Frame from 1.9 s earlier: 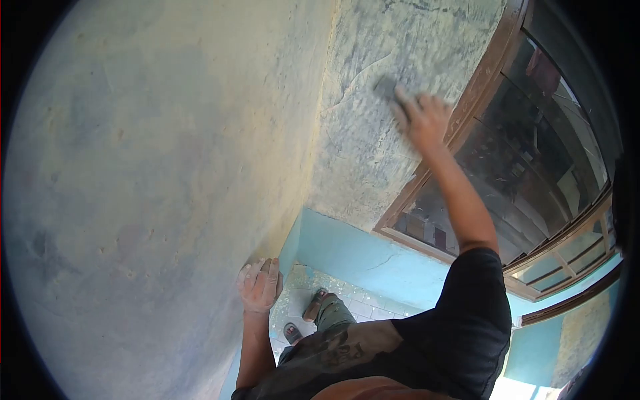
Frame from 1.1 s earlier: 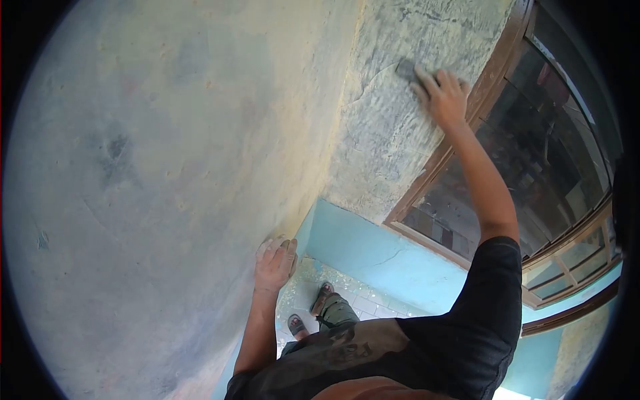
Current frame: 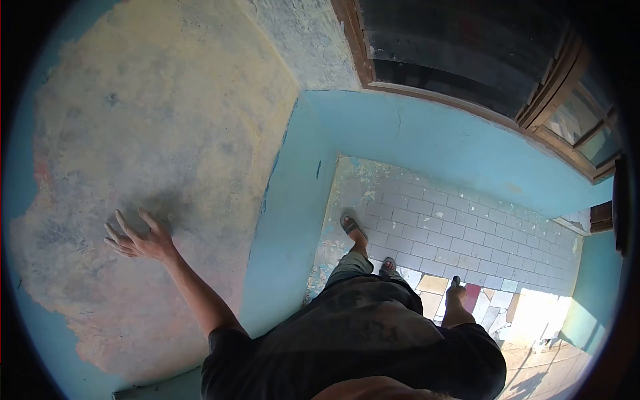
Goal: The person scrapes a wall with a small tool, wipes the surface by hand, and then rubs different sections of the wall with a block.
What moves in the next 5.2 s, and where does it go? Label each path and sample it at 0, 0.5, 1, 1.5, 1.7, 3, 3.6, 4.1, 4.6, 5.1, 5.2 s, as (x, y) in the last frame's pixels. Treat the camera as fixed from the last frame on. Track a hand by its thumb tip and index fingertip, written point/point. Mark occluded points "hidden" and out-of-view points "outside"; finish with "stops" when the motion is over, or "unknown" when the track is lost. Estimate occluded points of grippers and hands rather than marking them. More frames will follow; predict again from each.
dark sanding block: (455, 283) (422, 251) (440, 292) (411, 242) (418, 248) (403, 204) (369, 184) (373, 173) (365, 176) (362, 182) (359, 185)
left hand: (141, 207)/(118, 208) (177, 206)/(154, 190) (193, 269)/(162, 270) (196, 274)/(158, 282) (241, 291)/(207, 287) (295, 221)/(282, 209) (346, 208)/(338, 210) (356, 204)/(342, 203) (354, 205)/(343, 204) (354, 189)/(351, 187) (351, 188)/(350, 186)
right hand: (451, 282)/(457, 288) (418, 254)/(426, 252) (438, 288)/(439, 296) (408, 243)/(416, 244) (416, 248)/(424, 248) (402, 198)/(407, 204) (370, 177)/(369, 185) (375, 166)/(372, 170) (364, 170)/(363, 175) (360, 178)/(360, 179) (357, 181)/(357, 184)

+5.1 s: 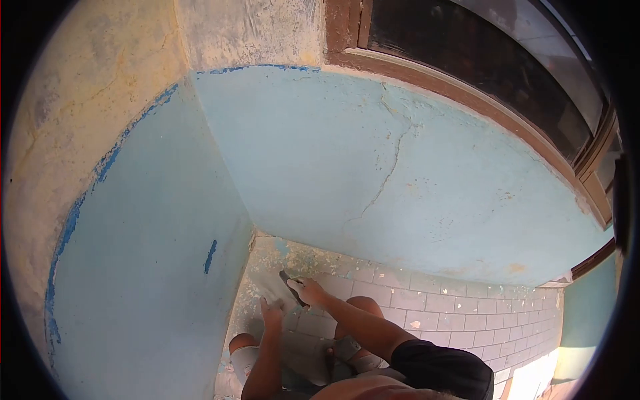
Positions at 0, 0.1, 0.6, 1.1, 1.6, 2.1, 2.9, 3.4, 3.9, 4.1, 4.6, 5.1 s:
dark sanding block: (293, 288) (286, 294) (294, 306) (291, 321) (301, 305) (275, 308) (152, 224) (134, 118) (168, 89) (136, 135) (177, 95) (135, 137)
gray sandpaper sheet: (271, 289) (270, 289) (284, 288) (214, 349) (251, 396) outside stops
left hand: (277, 298)/(272, 292) (270, 297)/(269, 292) (272, 297)/(283, 291) (208, 358)/(208, 356) outside unknown
right hand: (288, 280)/(288, 281) (283, 289)/(283, 291) (291, 315)/(296, 299) (287, 320)/(287, 313) (297, 296)/(294, 302) (276, 296)/(271, 294) (149, 195)/(144, 187) (128, 126)/(137, 99) (158, 96)/(174, 79) (132, 129)/(145, 107) (165, 88)/(179, 81) (135, 124)/(154, 104)

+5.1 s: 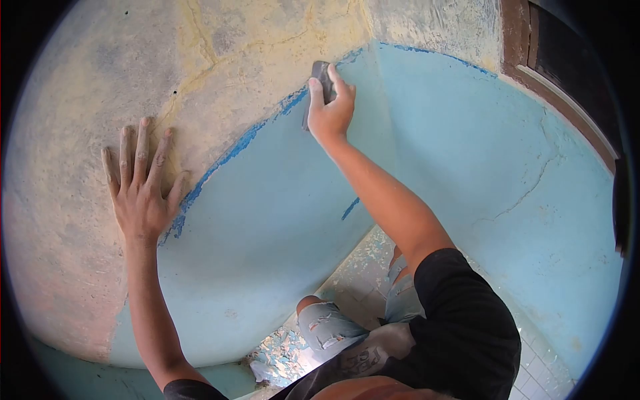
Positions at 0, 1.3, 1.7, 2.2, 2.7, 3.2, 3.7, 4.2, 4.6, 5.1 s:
dark sanding block: (321, 85) (350, 66) (363, 62) (333, 92) (354, 60) (323, 90) (291, 129) (294, 82) (280, 89) (287, 145)
right hand: (323, 75)/(342, 62) (340, 62)/(357, 55) (357, 54)/(370, 50) (340, 75)/(354, 63) (342, 56)/(356, 49) (322, 81)/(339, 69) (282, 124)/(295, 101) (284, 95)/(298, 74) (275, 109)/(286, 86) (276, 141)/(283, 120)

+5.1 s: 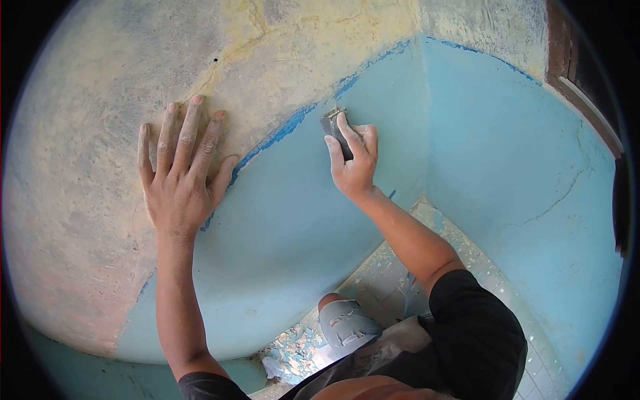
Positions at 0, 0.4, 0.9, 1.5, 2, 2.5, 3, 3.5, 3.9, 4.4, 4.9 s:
dark sanding block: (337, 133) (335, 123) (356, 67) (387, 65) (386, 68) (390, 66) (378, 70) (339, 100) (369, 84) (364, 91) (376, 84)
right hand: (325, 128)/(334, 105) (326, 122)/(335, 99) (341, 79)/(355, 57) (377, 62)/(390, 45) (386, 64)/(395, 48) (392, 61)/(399, 45) (375, 68)/(388, 52) (336, 105)/(341, 81) (352, 94)/(365, 72) (359, 89)/(372, 71) (361, 95)/(369, 73)

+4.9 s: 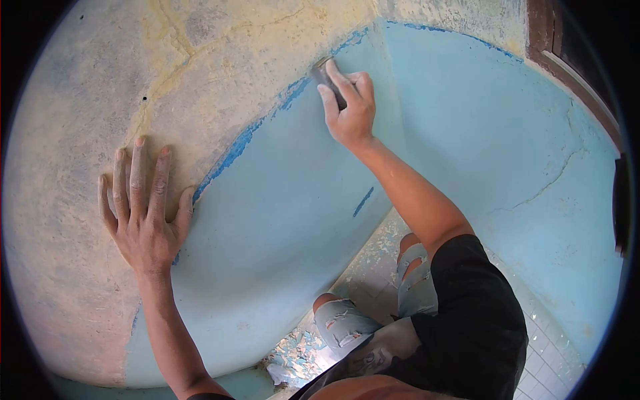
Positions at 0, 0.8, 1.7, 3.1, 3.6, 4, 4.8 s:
dark sanding block: (330, 83) (366, 47) (281, 127) (253, 140) outside outside (308, 29)
left hand: (191, 189)/(170, 151) (190, 187)/(169, 148) (190, 188)/(173, 152) (185, 199)/(169, 167) stops
right hand: (315, 98)/(320, 72) (351, 50)/(363, 35) (276, 122)/(288, 87) (257, 134)/(262, 95) (297, 14)/outside (309, 10)/outside (308, 19)/outside

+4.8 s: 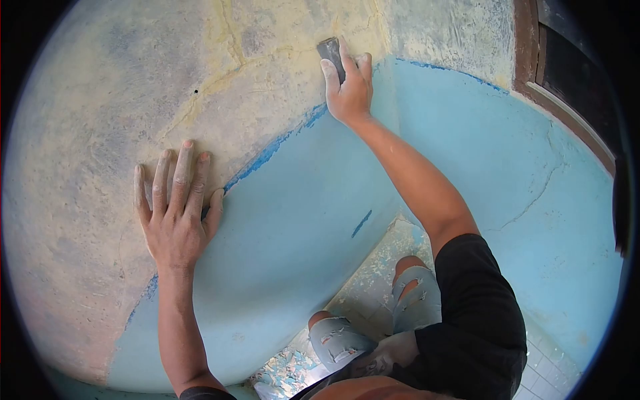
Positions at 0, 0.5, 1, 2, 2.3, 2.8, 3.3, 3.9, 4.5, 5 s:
dark sanding block: (333, 60) (373, 33) (324, 63) (284, 83) (290, 70) (347, 36) (299, 78) (315, 76) (365, 53) (344, 81)
right hand: (334, 52)/(354, 36) (354, 34)/(373, 27) (324, 60)/(344, 40) (300, 71)/(317, 41) (323, 44)/(343, 24) (318, 49)/(335, 28) (322, 56)/(339, 33) (321, 76)/(333, 51) (353, 59)/(370, 44) (336, 84)/(348, 62)

